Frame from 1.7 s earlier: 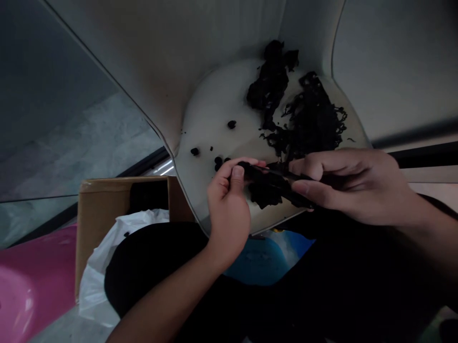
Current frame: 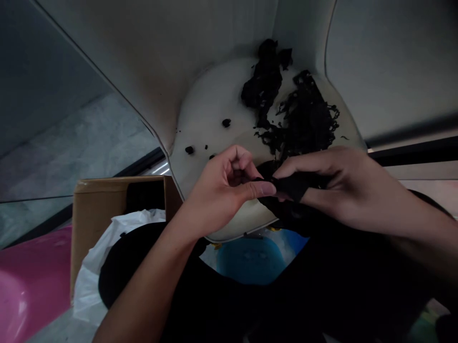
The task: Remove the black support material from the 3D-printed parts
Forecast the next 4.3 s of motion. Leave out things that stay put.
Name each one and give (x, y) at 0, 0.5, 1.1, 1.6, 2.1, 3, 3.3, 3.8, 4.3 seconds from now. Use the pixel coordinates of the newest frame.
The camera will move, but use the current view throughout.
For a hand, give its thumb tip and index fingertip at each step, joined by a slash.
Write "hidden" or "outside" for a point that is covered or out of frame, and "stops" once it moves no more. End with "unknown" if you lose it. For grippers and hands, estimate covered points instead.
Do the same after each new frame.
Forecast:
black ragged sheet of printed parts: (290, 191) (306, 199) (291, 183) (265, 172) (267, 165) (280, 169) (283, 169) (294, 172) (302, 166)
left hand: (291, 188)/(244, 176) (311, 226)/(251, 198) (219, 159)/(217, 149) (260, 151)/(255, 133) (281, 147)/(277, 129) (306, 156)/(281, 148) (296, 152)/(261, 157) (315, 152)/(248, 170) (336, 155)/(300, 128)
right hand: (279, 196)/(282, 203) (288, 225)/(286, 224) (285, 208)/(289, 220) (246, 145)/(256, 119) (292, 123)/(275, 90) (285, 161)/(324, 138) (291, 158)/(349, 155) (304, 155)/(364, 159) (308, 144)/(330, 140)

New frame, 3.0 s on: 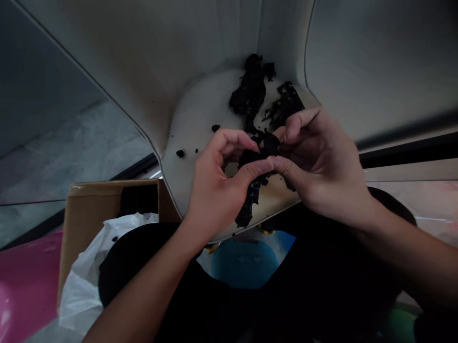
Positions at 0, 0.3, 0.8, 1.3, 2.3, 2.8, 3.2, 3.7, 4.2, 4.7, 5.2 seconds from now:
black ragged sheet of printed parts: (255, 170) (256, 169) (263, 172) (266, 165) (263, 159) (267, 175) (267, 186) (256, 179) (259, 170) (261, 177) (273, 190)
left hand: (277, 158)/(254, 150) (267, 154)/(237, 158) (277, 153)/(226, 170) (288, 155)/(264, 133) (276, 159)/(276, 140) (273, 167)/(282, 157) (232, 128)/(232, 142) (218, 156)/(220, 150) (270, 152)/(253, 153) (301, 162)/(264, 161) (282, 171)/(275, 165)
right hand: (257, 162)/(290, 142) (263, 159)/(308, 156) (274, 157)/(318, 159) (268, 146)/(293, 143) (271, 148)/(276, 137) (263, 180)/(271, 186) (254, 201)/(267, 206) (258, 152)/(259, 155) (265, 136)/(262, 144) (259, 163)/(274, 164) (268, 185)/(285, 183)

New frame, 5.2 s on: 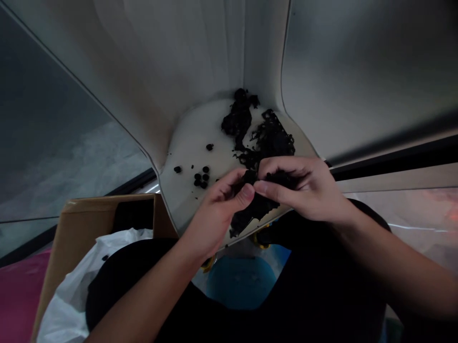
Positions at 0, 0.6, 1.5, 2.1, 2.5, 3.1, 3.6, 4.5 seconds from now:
black ragged sheet of printed parts: (254, 200) (249, 204) (254, 188) (265, 188) (267, 187) (268, 190) (256, 191) (242, 192)
left hand: (260, 184)/(257, 179) (250, 199)/(254, 203) (272, 200)/(255, 196) (285, 197)/(276, 191) (277, 192)/(276, 192) (263, 189)/(266, 195) (226, 177)/(235, 180) (233, 190)/(235, 182)
right hand: (249, 196)/(263, 193) (248, 212)/(260, 212) (257, 197)/(265, 192) (263, 186)/(280, 194) (271, 185)/(286, 195) (265, 177)/(275, 184) (254, 185)/(274, 193) (245, 185)/(249, 160)

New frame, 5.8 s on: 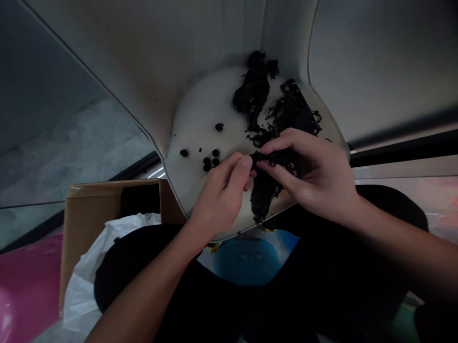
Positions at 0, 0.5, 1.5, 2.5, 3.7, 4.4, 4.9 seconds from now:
black ragged sheet of printed parts: (266, 178) (264, 183) (277, 153) (271, 152) (266, 171) (250, 166) (243, 148)
small round black part: hidden hidden (203, 154) (172, 125) stops
left hand: (248, 157)/(245, 182) (261, 179)/(256, 178) (205, 158)/(210, 150) (271, 125)/(244, 150) (322, 167)/(276, 164) (283, 178)/(265, 169) (267, 151)/(235, 137)
right hand: (263, 167)/(256, 159) (256, 170)/(250, 161) (265, 115)/(263, 136) unknown

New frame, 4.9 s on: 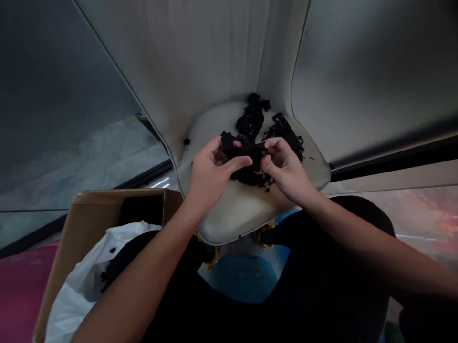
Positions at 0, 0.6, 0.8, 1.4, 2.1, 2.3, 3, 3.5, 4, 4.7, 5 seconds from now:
black ragged sheet of printed parts: (247, 157) (252, 158) (254, 156) (266, 153) (274, 157) (275, 158) (270, 148) (254, 161) (264, 158) (264, 163) (259, 165)
left hand: (264, 158)/(241, 150) (261, 163)/(244, 162) (260, 164)/(245, 163) (290, 156)/(267, 160) (298, 157)/(278, 162) (298, 159)/(278, 163) (301, 155)/(269, 145) (270, 177)/(248, 166) (263, 164)/(253, 158) (262, 172)/(255, 173) (262, 174)/(250, 175)
right hand: (257, 160)/(262, 153) (258, 159)/(258, 156) (260, 155)/(260, 158) (257, 149)/(264, 156) (268, 146)/(274, 157) (268, 148)/(276, 158) (271, 142)/(275, 147) (258, 167)/(268, 174) (266, 160)/(280, 165) (263, 175)/(274, 175) (255, 174)/(272, 177)

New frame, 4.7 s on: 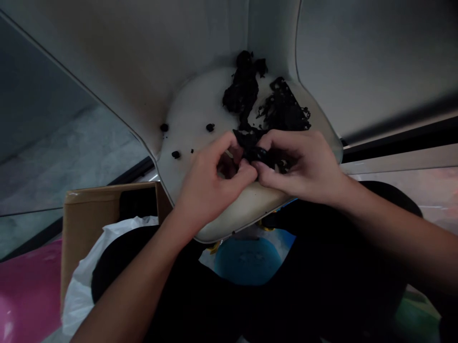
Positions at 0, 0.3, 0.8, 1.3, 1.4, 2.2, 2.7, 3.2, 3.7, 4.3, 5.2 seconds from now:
black ragged sheet of printed parts: (253, 152) (247, 155) (242, 152) (240, 162) (240, 165) (249, 174) (254, 181) (250, 187) (240, 173) (229, 176) (236, 157)
left hand: (251, 164)/(241, 167) (251, 166)/(235, 169) (242, 164)/(233, 168) (230, 168)/(225, 177) (231, 172)/(223, 183) (238, 175)/(217, 185) (240, 177)/(218, 189) (234, 178)/(220, 192) (229, 172)/(212, 183) (221, 170)/(204, 182) (229, 152)/(218, 157)
right hand: (252, 169)/(265, 170) (239, 170)/(264, 171) (232, 161)/(252, 159) (233, 171)/(245, 172) (235, 177)/(245, 178) (242, 178)/(268, 173) (247, 186)/(281, 177) (243, 191)/(273, 182) (225, 202)/(250, 175) (222, 175)/(239, 177) (231, 152)/(242, 160)

